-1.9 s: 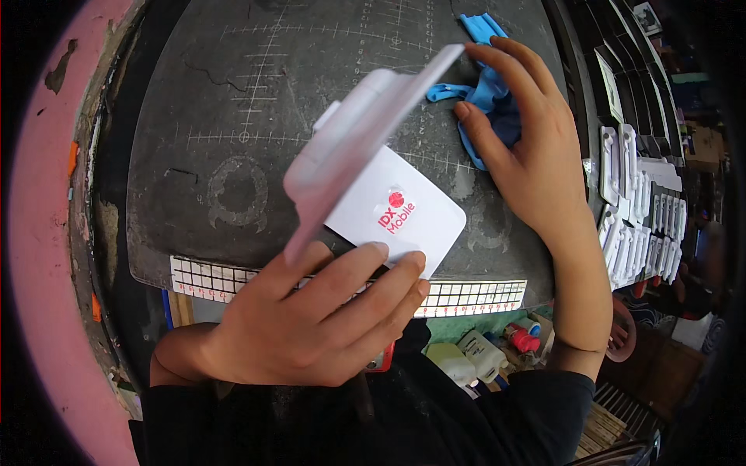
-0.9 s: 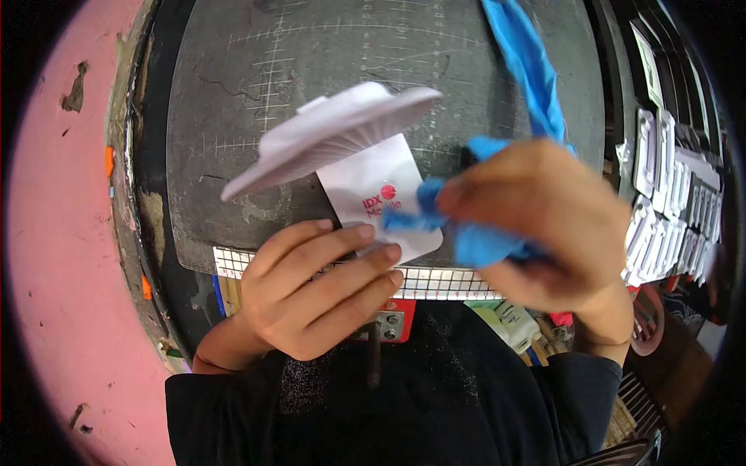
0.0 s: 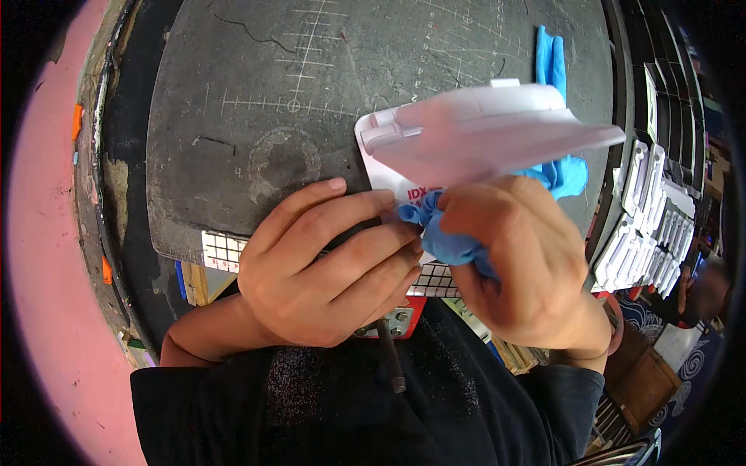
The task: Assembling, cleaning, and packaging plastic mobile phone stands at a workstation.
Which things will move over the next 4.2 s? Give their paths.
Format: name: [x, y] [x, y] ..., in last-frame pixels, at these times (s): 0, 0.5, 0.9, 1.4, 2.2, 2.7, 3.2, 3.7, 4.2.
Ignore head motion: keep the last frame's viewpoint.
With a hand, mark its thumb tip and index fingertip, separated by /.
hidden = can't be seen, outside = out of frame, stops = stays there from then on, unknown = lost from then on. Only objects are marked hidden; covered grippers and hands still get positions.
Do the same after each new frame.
white folding phone stand with red logo: [449, 151] [440, 144] [433, 134] [428, 133] [438, 143] [431, 152] [431, 152] [441, 150] [433, 141]
blue cleaning cloth: [478, 227] [476, 227] [475, 214] [473, 219] [480, 218] [508, 228] [508, 195] [476, 226] [478, 217]
left hand: [397, 266]/[402, 254] [399, 263]/[401, 255] [398, 253]/[399, 246] [398, 251]/[396, 244] [397, 263]/[395, 257] [107, 427]/[110, 434] [154, 264]/[149, 264] [379, 297]/[382, 246] [375, 295]/[393, 242]
right hand: [459, 228]/[450, 210] [460, 226]/[454, 215] [452, 222]/[449, 207] [444, 226]/[447, 202] [441, 227]/[453, 201] [472, 230]/[512, 187] [455, 239]/[454, 209] [447, 223]/[445, 200] [450, 220]/[452, 198]

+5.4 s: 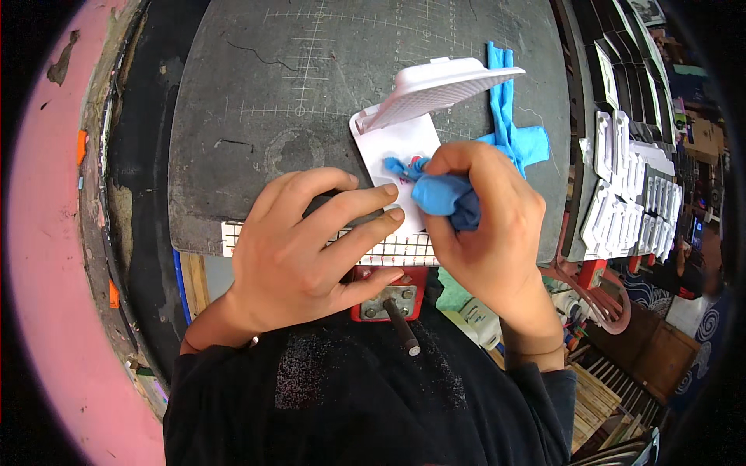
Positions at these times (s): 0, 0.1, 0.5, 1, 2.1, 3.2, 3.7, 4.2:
white folding phone stand with red logo: [408, 126] [405, 124] [411, 125] [423, 133] [411, 128] [342, 70] [358, 81] [391, 127]
blue cleaning cloth: [457, 192] [445, 197] [450, 188] [445, 192] [454, 179] [461, 106] [490, 143] [528, 119]
left hand: [378, 266]/[391, 218] [377, 266]/[389, 218] [378, 266]/[385, 219] [384, 270]/[391, 224] [378, 267]/[390, 220] [351, 250]/[350, 196] [358, 255]/[360, 215] [378, 273]/[381, 220]
right hand: [435, 199]/[432, 171] [423, 207]/[419, 180] [434, 186]/[434, 165] [435, 198]/[428, 175] [440, 190]/[427, 158] [363, 172]/[385, 150] [390, 205]/[404, 191] [531, 139]/[536, 105]

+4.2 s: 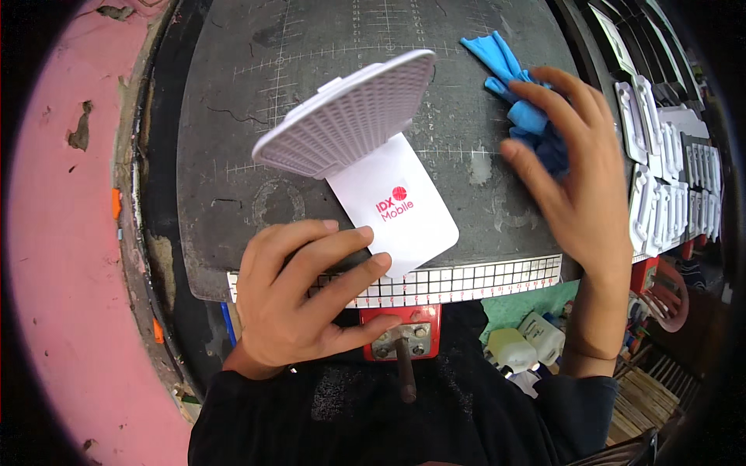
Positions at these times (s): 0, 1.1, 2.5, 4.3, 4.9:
white folding phone stand with red logo: [367, 163] [468, 177] [435, 170] [442, 160] [445, 158]
blue cleaning cloth: [530, 116] [475, 68] stops
left hand: [387, 314]/[378, 261] [405, 331]/[397, 275] [375, 288]/[374, 269] [388, 296]/[393, 271] [390, 294]/[393, 272]
right hand: [543, 139]/[537, 95] [428, 233]/[408, 208] [444, 235]/[439, 229] [436, 225]/[432, 220] [434, 221]/[442, 222]

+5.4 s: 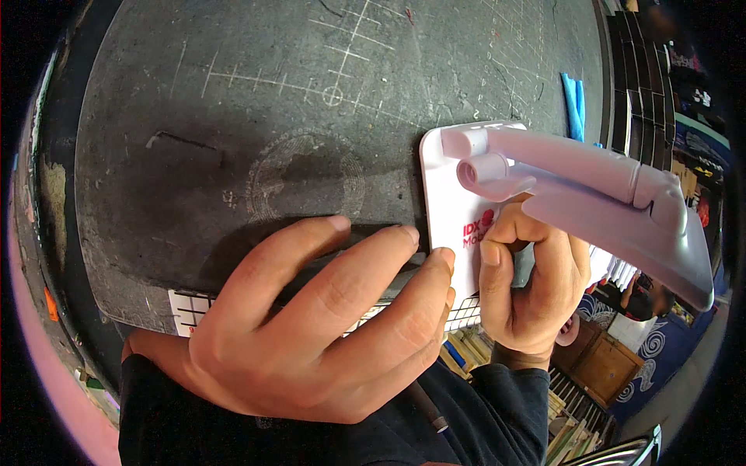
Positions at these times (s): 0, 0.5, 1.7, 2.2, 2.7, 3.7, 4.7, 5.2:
clear transfer film: hidden hidden hidden [477, 234] [481, 234] [485, 228] [490, 223] [493, 222]
left hand: [433, 331]/[432, 301] [436, 334]/[421, 310] [427, 336]/[417, 313] [421, 334]/[415, 310] [416, 330]/[418, 304] [426, 315]/[418, 287] [435, 278]/[425, 274] [443, 293]/[433, 290]
right hand: [489, 240]/[501, 239] [452, 252]/[488, 245] [480, 241]/[490, 243] [489, 237]/[497, 244] [499, 234]/[505, 239] [499, 235]/[505, 229] [510, 231]/[517, 208] [510, 231]/[516, 208]

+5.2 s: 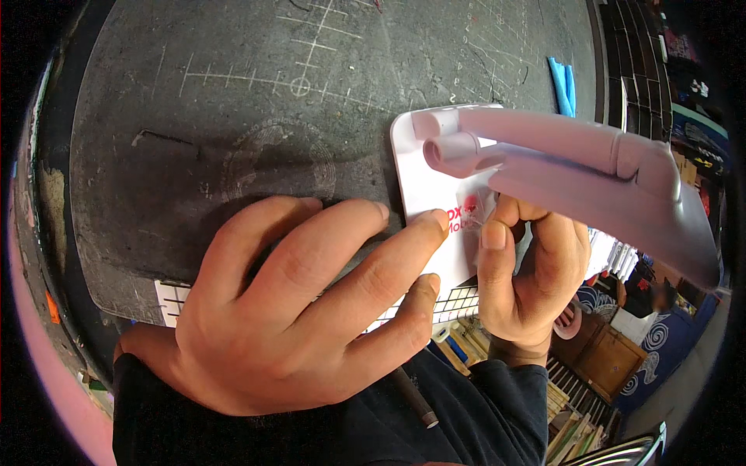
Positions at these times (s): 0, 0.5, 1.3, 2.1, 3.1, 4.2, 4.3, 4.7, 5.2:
white folding phone stand with red logo: [520, 178] [520, 180] hidden hidden [517, 181] [482, 158] [487, 158] [484, 159] [460, 142]
left hand: [420, 285]/[407, 281] [415, 267]/[405, 263] unknown
right hand: [496, 219]/[501, 196] [489, 219]/[497, 195] [503, 222]/[505, 204] [506, 220]/[506, 201] [510, 223]/[508, 200] [450, 176]/[459, 150] [450, 172]/[457, 147] [495, 131]/[484, 99] [446, 293]/[491, 268]

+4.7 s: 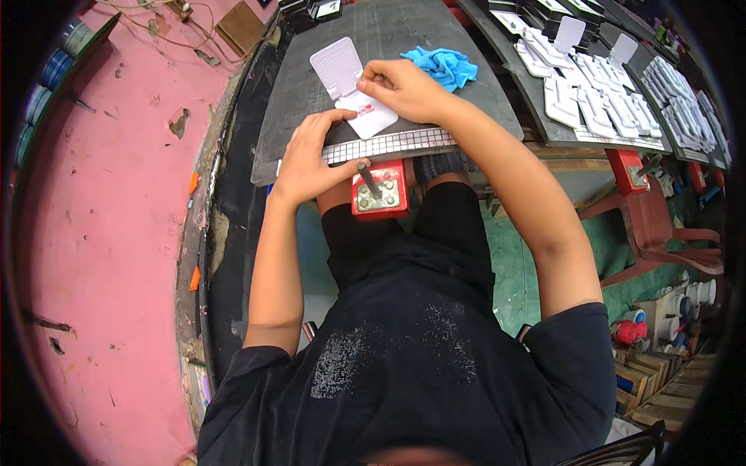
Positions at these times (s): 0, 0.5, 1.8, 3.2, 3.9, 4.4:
white folding phone stand with red logo: [350, 93] [353, 98] [370, 113] [381, 107] [386, 132] [391, 139]
left hand: [363, 165]/[351, 116] [362, 180]/[356, 128] [369, 188]/[366, 139] [372, 181]/[368, 139] [368, 190]/[367, 149] [366, 192]/[364, 154]
right hand: [358, 88]/[366, 87] [402, 153]/[398, 121] [403, 158]/[391, 125] [404, 151]/[384, 120] [393, 123]/[392, 112] [410, 144]/[382, 125]

